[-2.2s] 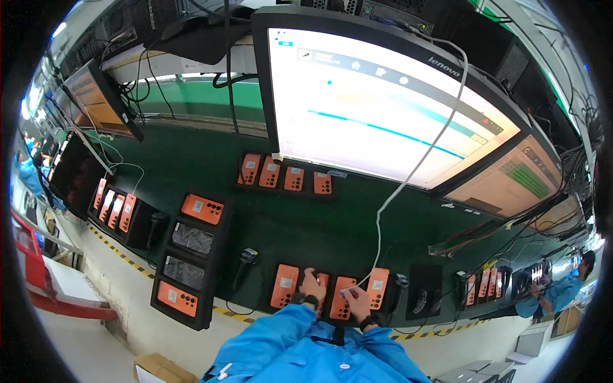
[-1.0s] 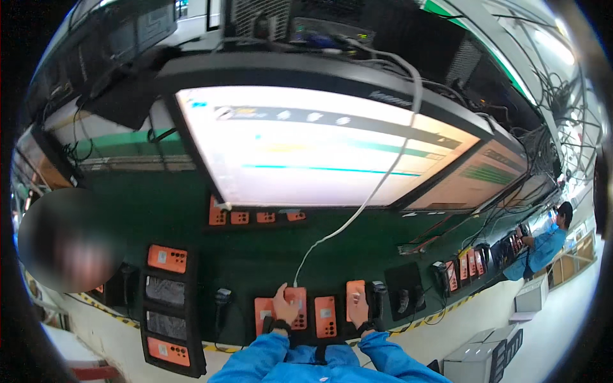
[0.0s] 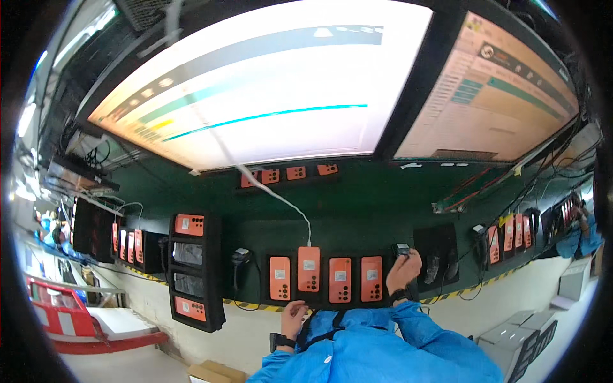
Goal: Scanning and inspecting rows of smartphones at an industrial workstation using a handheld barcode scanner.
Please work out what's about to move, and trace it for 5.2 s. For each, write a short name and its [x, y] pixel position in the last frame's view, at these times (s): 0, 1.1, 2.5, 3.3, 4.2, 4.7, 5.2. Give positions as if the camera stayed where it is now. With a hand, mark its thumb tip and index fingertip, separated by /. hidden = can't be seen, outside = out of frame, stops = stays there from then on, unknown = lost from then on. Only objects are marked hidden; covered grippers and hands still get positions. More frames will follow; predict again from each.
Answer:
orange smartphone: [340, 280] [340, 280] [348, 280] [343, 285] [347, 265] stops
black barcode scanner: [403, 253] [361, 284] [413, 248] stops
left hand: [305, 308]/[303, 303] [298, 302]/[299, 298] [344, 278]/[337, 268] [347, 288]/[347, 281] outside [236, 368]/[236, 365] [209, 369]/[210, 366]
right hand: [399, 256]/[407, 253] [359, 292]/[368, 284] [410, 257]/[411, 255] [356, 280]/[356, 277] [373, 326]/[374, 323] [221, 349]/[221, 344] [158, 316]/[159, 315]

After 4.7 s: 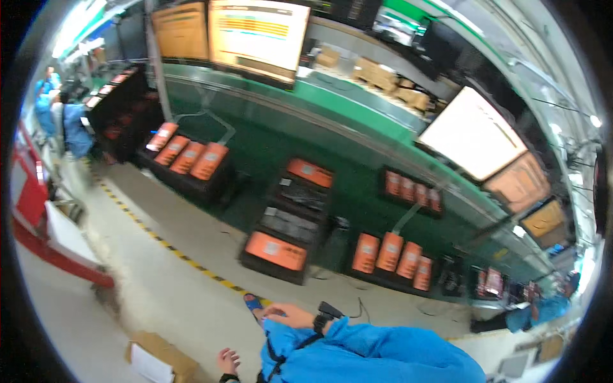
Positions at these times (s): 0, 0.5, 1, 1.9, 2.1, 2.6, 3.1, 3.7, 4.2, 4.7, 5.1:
orange smartphone: [209, 161] [209, 161] [209, 161] [220, 163] [213, 158] [203, 160] [201, 177] [251, 218] [296, 257] stops
orange smartphone: [276, 251] [276, 251] [276, 251] [276, 251] [276, 251] [276, 251] [276, 251] [293, 262] [285, 333] [274, 291] [206, 204]
white USB cable: [218, 121] [218, 121] [218, 121] [218, 121] [235, 94] [240, 69] stops
left hand: [230, 352]/[228, 349] [183, 343]/[183, 340] [156, 275]/[160, 277] [207, 175]/[210, 166] [213, 179]/[218, 171] [201, 165]/[205, 165] [201, 181]/[211, 181] [247, 222]/[259, 222] [285, 251]/[286, 255] [271, 246]/[279, 252] [188, 208]/[193, 209]
right hand: [273, 317]/[269, 312] [178, 250]/[178, 250] [179, 197]/[181, 199] [231, 153]/[235, 158] [223, 150]/[224, 153] [242, 161]/[248, 165] [266, 251]/[275, 253] [295, 266]/[305, 273] [284, 336]/[294, 340] [272, 294]/[286, 295] [209, 207]/[217, 202]

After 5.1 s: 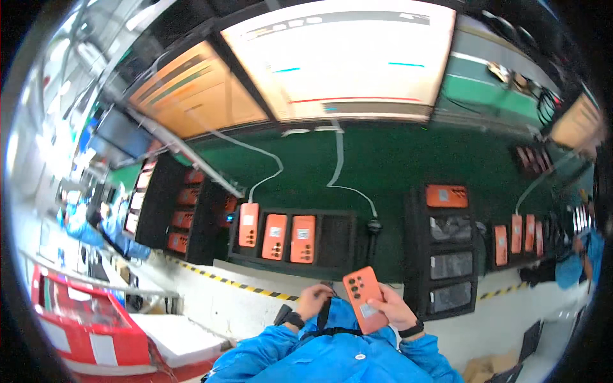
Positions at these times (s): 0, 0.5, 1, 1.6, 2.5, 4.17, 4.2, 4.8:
orange smartphone: [366, 300] [345, 238] [351, 248] [334, 237] stops
white USB cable: [337, 172] [337, 172] [337, 172] [337, 172] [337, 172] [337, 172] [337, 172] [422, 157]
white USB cable: [254, 147] [254, 147] [254, 147] [254, 147] [254, 121] [200, 136] stops
black barcode scanner: [373, 235] [373, 235] [373, 235] [373, 235] [373, 235] [324, 249] [324, 249] [362, 233]
left hand: [326, 295]/[330, 292] [265, 271]/[267, 268] [247, 233]/[247, 229] [260, 223]/[253, 211] [259, 234]/[257, 227] [306, 260]/[306, 242] [306, 260]/[306, 242] [314, 248]/[311, 236]
right hand: [369, 301]/[367, 285] [356, 245]/[360, 232] [355, 237]/[361, 231] [285, 225]/[290, 218] [288, 201]/[283, 212] [326, 270]/[329, 266] [327, 270]/[330, 265] [384, 219]/[393, 213]

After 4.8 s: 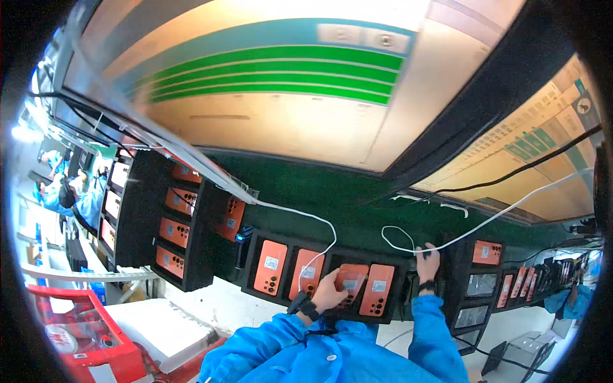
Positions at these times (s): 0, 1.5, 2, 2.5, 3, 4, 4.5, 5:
orange smartphone: [350, 284] [354, 300] [351, 294] [352, 266] stops
white USB cable: [488, 220] [458, 257] [468, 244] [434, 213] stops
white USB cable: [254, 201] [254, 201] [254, 201] [254, 201] [281, 157] [291, 141] [277, 153] [286, 147]
black barcode scanner with blue light: [243, 240] [243, 240] [243, 240] [251, 230] [256, 254] [251, 245] [234, 243] [234, 243]
left hand: [351, 289]/[347, 273] [363, 308]/[360, 299] [357, 302]/[355, 290] [246, 243]/[235, 233] [265, 269]/[264, 266] [257, 251]/[248, 244] [323, 281]/[319, 273] [320, 287]/[319, 278]
right hand: [416, 253]/[425, 247] [366, 300]/[369, 299] [364, 287]/[368, 279] [306, 285]/[315, 285] [336, 261]/[330, 260] [309, 263]/[321, 263] [330, 269]/[328, 267] [323, 281]/[325, 275]

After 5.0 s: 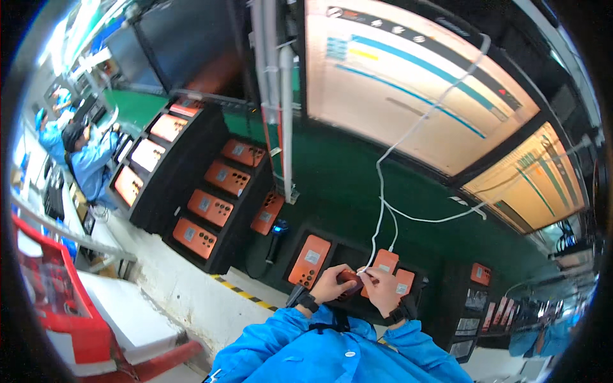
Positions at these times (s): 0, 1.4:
orange smartphone: [350, 281] [374, 286]
white USB cable: [393, 148] [422, 207]
left hand: [355, 284]/[354, 277] outside
right hand: [364, 276]/[364, 271] outside

